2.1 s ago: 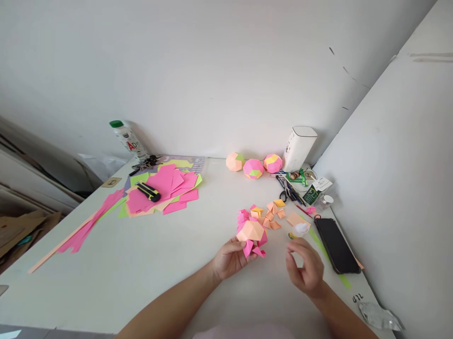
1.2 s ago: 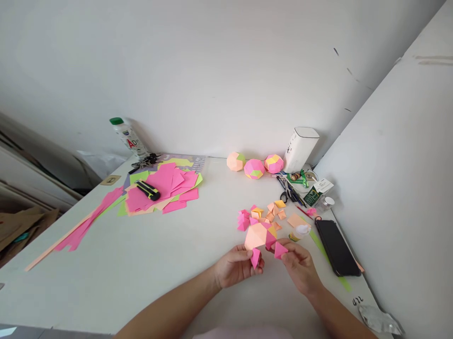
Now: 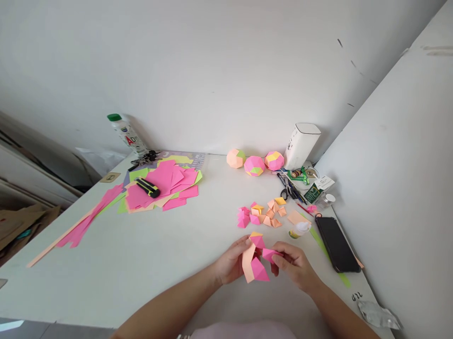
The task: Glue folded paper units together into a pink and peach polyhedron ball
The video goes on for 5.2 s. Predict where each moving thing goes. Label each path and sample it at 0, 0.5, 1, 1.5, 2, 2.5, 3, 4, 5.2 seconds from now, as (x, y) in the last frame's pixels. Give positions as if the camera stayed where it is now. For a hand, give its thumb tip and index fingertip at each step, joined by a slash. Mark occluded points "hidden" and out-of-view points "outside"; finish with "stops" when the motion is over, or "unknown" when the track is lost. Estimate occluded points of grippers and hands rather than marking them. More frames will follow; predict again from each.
unfinished pink and peach paper ball: (257, 258) (257, 260) (258, 260) (257, 259) (257, 260) (255, 260) (256, 260) (256, 260) (265, 268)
left hand: (251, 239)/(258, 247) (255, 242)/(259, 246) (255, 242)/(259, 244) (255, 242)/(260, 243) (257, 245)/(260, 243) (254, 241)/(260, 244) (255, 242)/(260, 244) (256, 243)/(261, 243) (265, 269)/(261, 254)
right hand: (273, 256)/(269, 261) (268, 260)/(266, 267) (267, 261)/(266, 268) (267, 258)/(265, 265) (263, 260)/(263, 269) (263, 257)/(269, 264) (263, 256)/(268, 260) (260, 258)/(265, 262) (269, 253)/(268, 247)

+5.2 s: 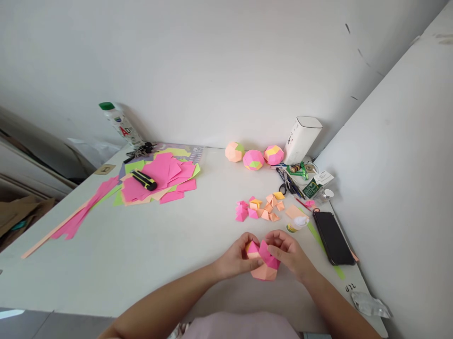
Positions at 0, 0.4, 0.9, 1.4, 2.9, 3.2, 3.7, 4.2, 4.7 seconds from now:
left hand: (262, 261)/(258, 247) (262, 264)/(257, 264) (262, 255)/(251, 258) stops
right hand: (267, 246)/(265, 241) (266, 251)/(264, 249) (266, 252)/(271, 258) stops

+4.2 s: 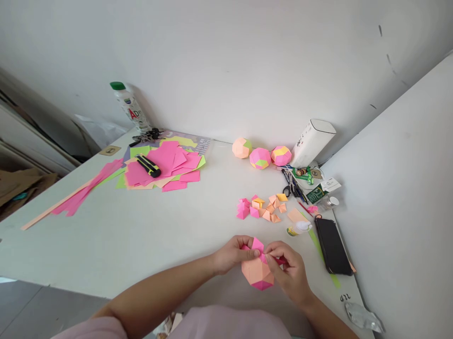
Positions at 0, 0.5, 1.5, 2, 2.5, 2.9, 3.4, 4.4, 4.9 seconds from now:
unfinished pink and peach paper ball: (258, 267) (258, 270) (259, 272) (259, 272) (258, 274) (257, 274) (254, 272) (255, 273) (259, 249)
left hand: (260, 252)/(251, 256) (260, 255)/(251, 257) (259, 255)/(254, 257) (259, 256)/(253, 258) (258, 253)/(254, 259) (260, 255)/(254, 261) (257, 248)/(250, 258) (260, 255)/(248, 261) (260, 266)/(258, 223)

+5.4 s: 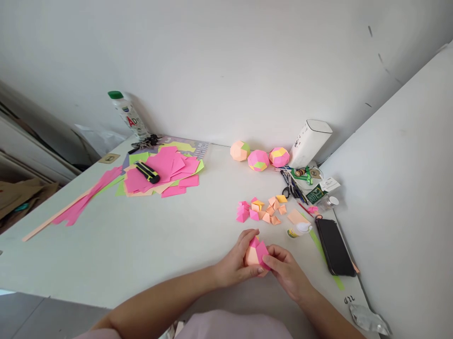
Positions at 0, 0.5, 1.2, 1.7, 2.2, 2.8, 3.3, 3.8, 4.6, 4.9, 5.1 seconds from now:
unfinished pink and peach paper ball: (257, 256) (258, 255) (259, 260) (260, 258) (257, 259) (260, 260) (261, 270) (259, 266) (255, 269) stops
small glue bottle with yellow label: (299, 230) (299, 230) (299, 230) (299, 230) (299, 230) (299, 230) (299, 230) (299, 230) (299, 230) (297, 231) (292, 235)
left hand: (262, 271)/(260, 231) (262, 274)/(260, 231) (252, 249)/(260, 232) (257, 246)/(257, 248) (257, 253)/(258, 248) (261, 259)/(261, 252) (263, 264)/(256, 258) (260, 253)/(252, 259) (259, 255)/(253, 262) (259, 255)/(252, 261) (259, 256)/(255, 261)

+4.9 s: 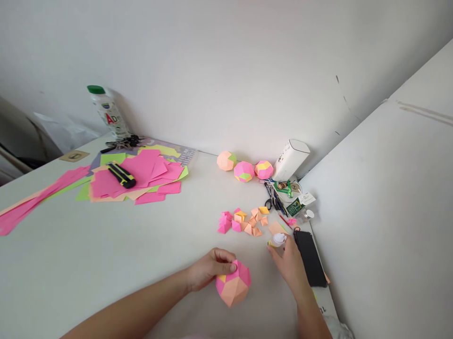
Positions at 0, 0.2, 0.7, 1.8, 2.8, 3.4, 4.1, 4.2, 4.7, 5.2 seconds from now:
unfinished pink and peach paper ball: (233, 282) (233, 281) (235, 275) (240, 287) (238, 293) stops
small glue bottle with yellow label: (277, 241) (271, 246) (275, 255) (268, 262) (268, 264) (267, 260) (264, 258) (263, 257) (262, 252) (264, 256)
left hand: (238, 266)/(230, 274) (238, 267)/(234, 273) (237, 263)/(236, 267) (237, 284)/(239, 281) (240, 277)/(234, 281) stops
right hand: (271, 245)/(278, 235) (264, 246)/(266, 236) (273, 261)/(275, 246) (268, 270)/(265, 255) (266, 263)/(269, 260) (266, 258)/(265, 254) (271, 257)/(265, 251) (270, 256)/(264, 249) (269, 243)/(260, 245) (269, 250)/(265, 252)

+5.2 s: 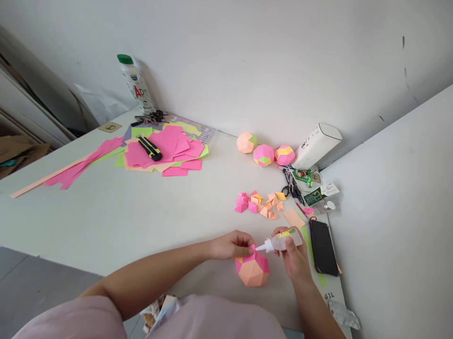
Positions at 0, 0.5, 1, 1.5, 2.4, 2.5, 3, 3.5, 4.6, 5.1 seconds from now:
right hand: (287, 236)/(282, 237) (288, 246)/(285, 239) (288, 243)/(284, 240) (287, 242)/(284, 241) (289, 237)/(285, 239) (289, 237)/(285, 240) (287, 236)/(283, 239) (290, 239)/(285, 239) (287, 250)/(285, 239) (286, 252)/(285, 240)

